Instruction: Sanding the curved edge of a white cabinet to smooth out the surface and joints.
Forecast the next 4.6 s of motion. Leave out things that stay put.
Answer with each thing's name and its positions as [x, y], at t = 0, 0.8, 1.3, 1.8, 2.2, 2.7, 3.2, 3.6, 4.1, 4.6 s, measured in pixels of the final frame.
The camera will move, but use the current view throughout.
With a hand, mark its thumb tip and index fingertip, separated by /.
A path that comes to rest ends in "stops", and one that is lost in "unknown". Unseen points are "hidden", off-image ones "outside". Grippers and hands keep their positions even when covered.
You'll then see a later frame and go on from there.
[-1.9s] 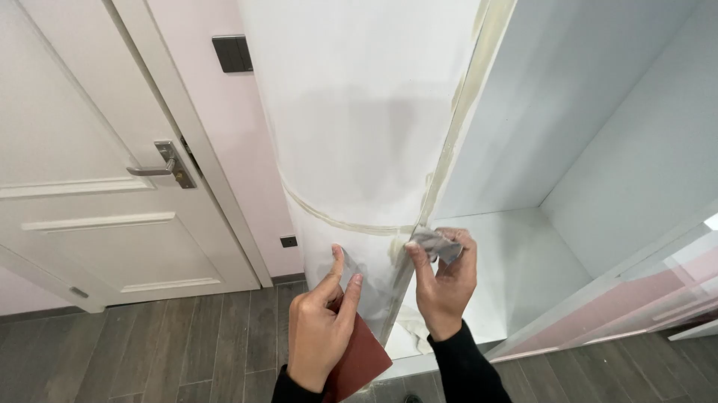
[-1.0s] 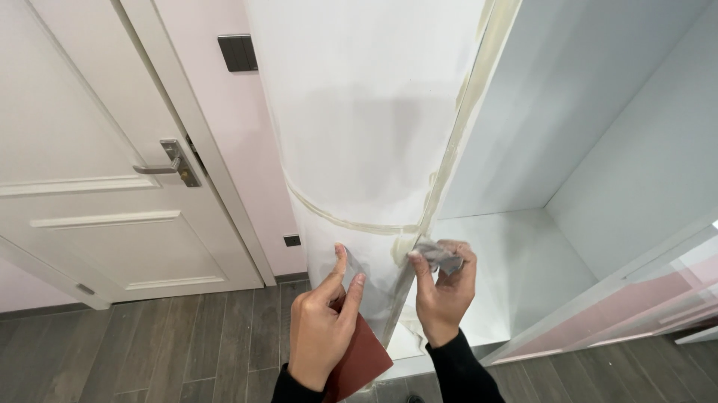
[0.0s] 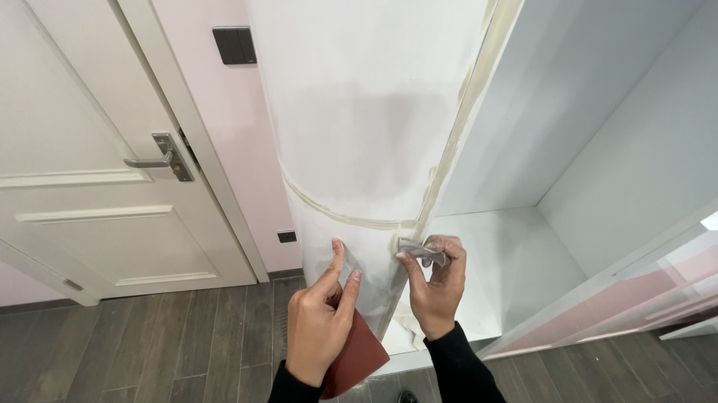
right hand: [401, 254]/[431, 249] [410, 263]/[433, 257] [406, 244]/[433, 239] [404, 266]/[425, 259] [405, 264]/[425, 263] [411, 244]/[436, 242] [402, 259]/[426, 255] [405, 252]/[427, 251] [412, 238]/[438, 239] [406, 264]/[428, 256]

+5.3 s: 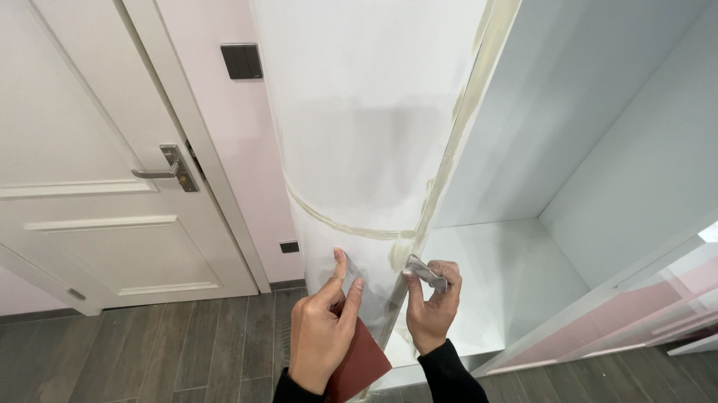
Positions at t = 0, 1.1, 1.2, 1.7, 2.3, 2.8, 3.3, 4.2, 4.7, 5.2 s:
folded gray sandpaper: [426, 274] [433, 254] [440, 233] [422, 263] [425, 244] [412, 266] [404, 249] [416, 255] [415, 249] [417, 256]
right hand: [409, 272]/[432, 269] [415, 251]/[437, 256] [421, 232]/[448, 234] [407, 265]/[429, 261] [408, 242]/[433, 243] [398, 267]/[419, 266] [387, 251]/[412, 249] [400, 253]/[425, 254] [399, 249]/[425, 247] [400, 256]/[425, 256]

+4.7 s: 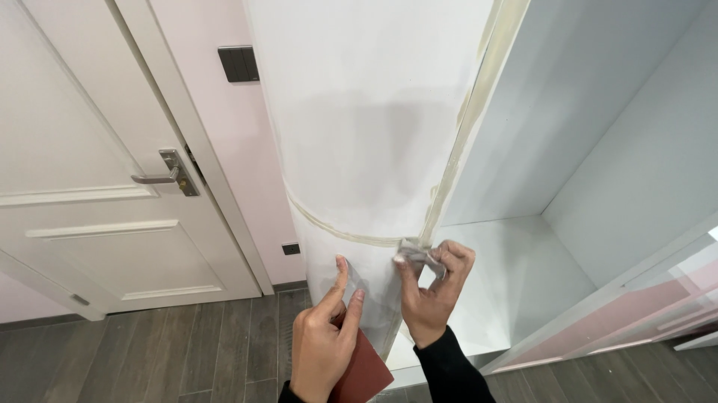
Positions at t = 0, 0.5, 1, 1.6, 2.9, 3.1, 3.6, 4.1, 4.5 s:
folded gray sandpaper: [420, 255] [421, 262] [423, 248] [427, 262] [430, 260] [432, 246] [433, 246] [432, 269] [427, 262]
right hand: [402, 256]/[429, 254] [404, 262]/[429, 263] [402, 249]/[430, 250] [409, 261]/[435, 260] [411, 259]/[439, 256] [413, 246]/[439, 246] [413, 247]/[441, 242] [414, 270]/[439, 268] [410, 262]/[437, 260]

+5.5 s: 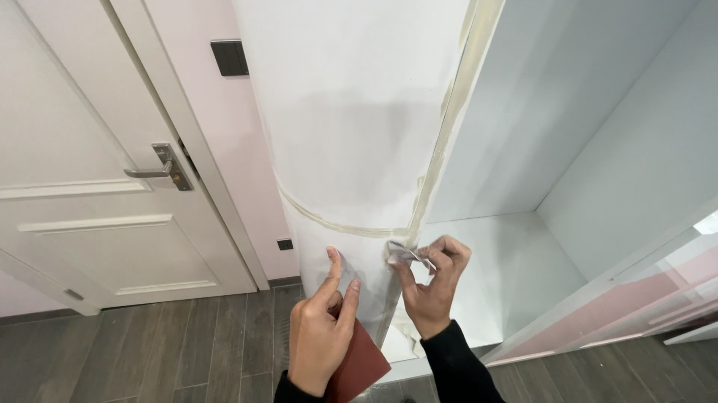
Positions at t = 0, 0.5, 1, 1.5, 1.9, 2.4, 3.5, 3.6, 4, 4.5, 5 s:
folded gray sandpaper: [408, 255] [406, 266] [394, 252] [405, 270] [410, 275] [405, 263] [408, 265] [404, 249] [413, 246] [418, 257] [409, 269]
right hand: [393, 258]/[420, 251] [391, 265]/[415, 263] [379, 254]/[406, 250] [387, 272]/[413, 264] [393, 276]/[418, 270] [388, 263]/[415, 260] [390, 266]/[419, 262] [382, 252]/[414, 245] [394, 249]/[423, 246] [400, 260]/[425, 255] [392, 269]/[418, 266]

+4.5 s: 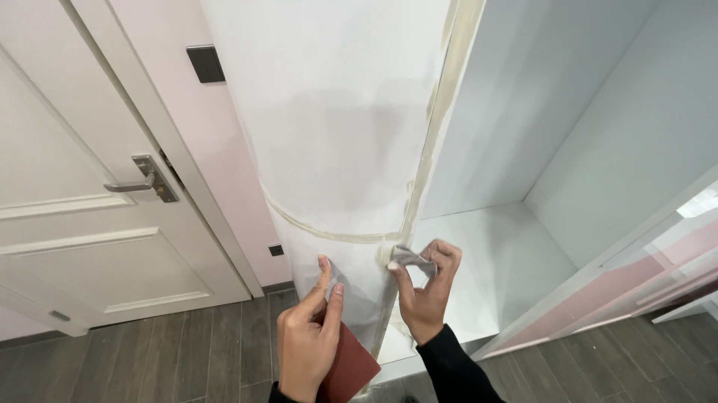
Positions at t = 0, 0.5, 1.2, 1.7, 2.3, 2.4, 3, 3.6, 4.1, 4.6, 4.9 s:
red sandpaper sheet: [348, 365] [349, 364] [349, 364] [352, 364] [350, 368] [348, 370] [347, 374] [345, 367] [345, 364] [339, 349] [338, 337]
folded gray sandpaper: [412, 259] [404, 271] [406, 274] [412, 258] [404, 274] [403, 277] [421, 247] [408, 268] [419, 252] [428, 226] [417, 261]
left hand: [338, 293]/[327, 258] [340, 292]/[325, 257] [339, 294]/[326, 258] [342, 294]/[329, 258] [344, 295]/[326, 257] [344, 297]/[327, 256] [343, 296]/[328, 258] [341, 294]/[328, 257] [339, 292]/[329, 260] [329, 278]/[323, 260] [327, 269]/[300, 239]
right hand: [394, 263]/[419, 257] [387, 273]/[412, 268] [390, 276]/[414, 272] [394, 259]/[422, 256] [389, 276]/[414, 269] [386, 280]/[409, 274] [401, 251]/[431, 238] [388, 271]/[415, 258] [395, 254]/[418, 249] [405, 229]/[434, 216] [395, 266]/[421, 256]

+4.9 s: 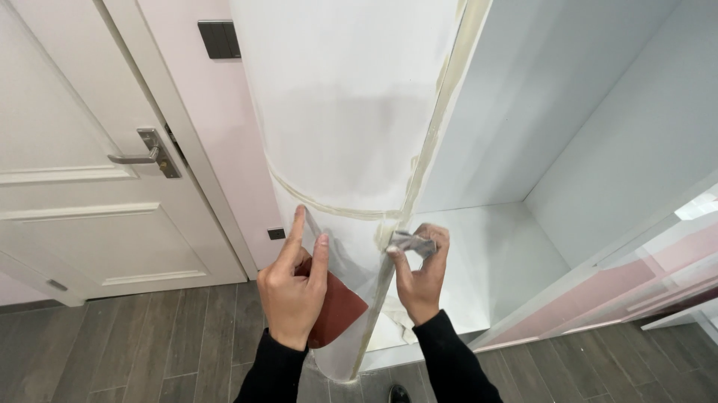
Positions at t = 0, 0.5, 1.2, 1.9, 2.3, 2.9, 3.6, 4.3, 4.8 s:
red sandpaper sheet: [332, 307] [335, 315] [336, 312] [353, 325] [383, 332] [375, 350] [376, 345] [352, 356] [344, 360]
folded gray sandpaper: [413, 242] [412, 222] [393, 233] [409, 263] [441, 292] [448, 300] stops
left hand: [324, 242]/[300, 211] [331, 246]/[305, 211] [332, 244]/[308, 210] [352, 264]/[330, 231] [395, 271]/[380, 240] [395, 288]/[386, 256] [397, 279]/[397, 244] [368, 299]/[389, 261] [360, 308]/[383, 272]
right hand: [391, 245]/[417, 237] [392, 224]/[424, 216] [370, 235]/[418, 220] [396, 262]/[410, 260] [436, 293]/[441, 291] [443, 300]/[445, 303] [441, 301]/[442, 305] [445, 303]/[446, 303] [442, 307]/[444, 309]

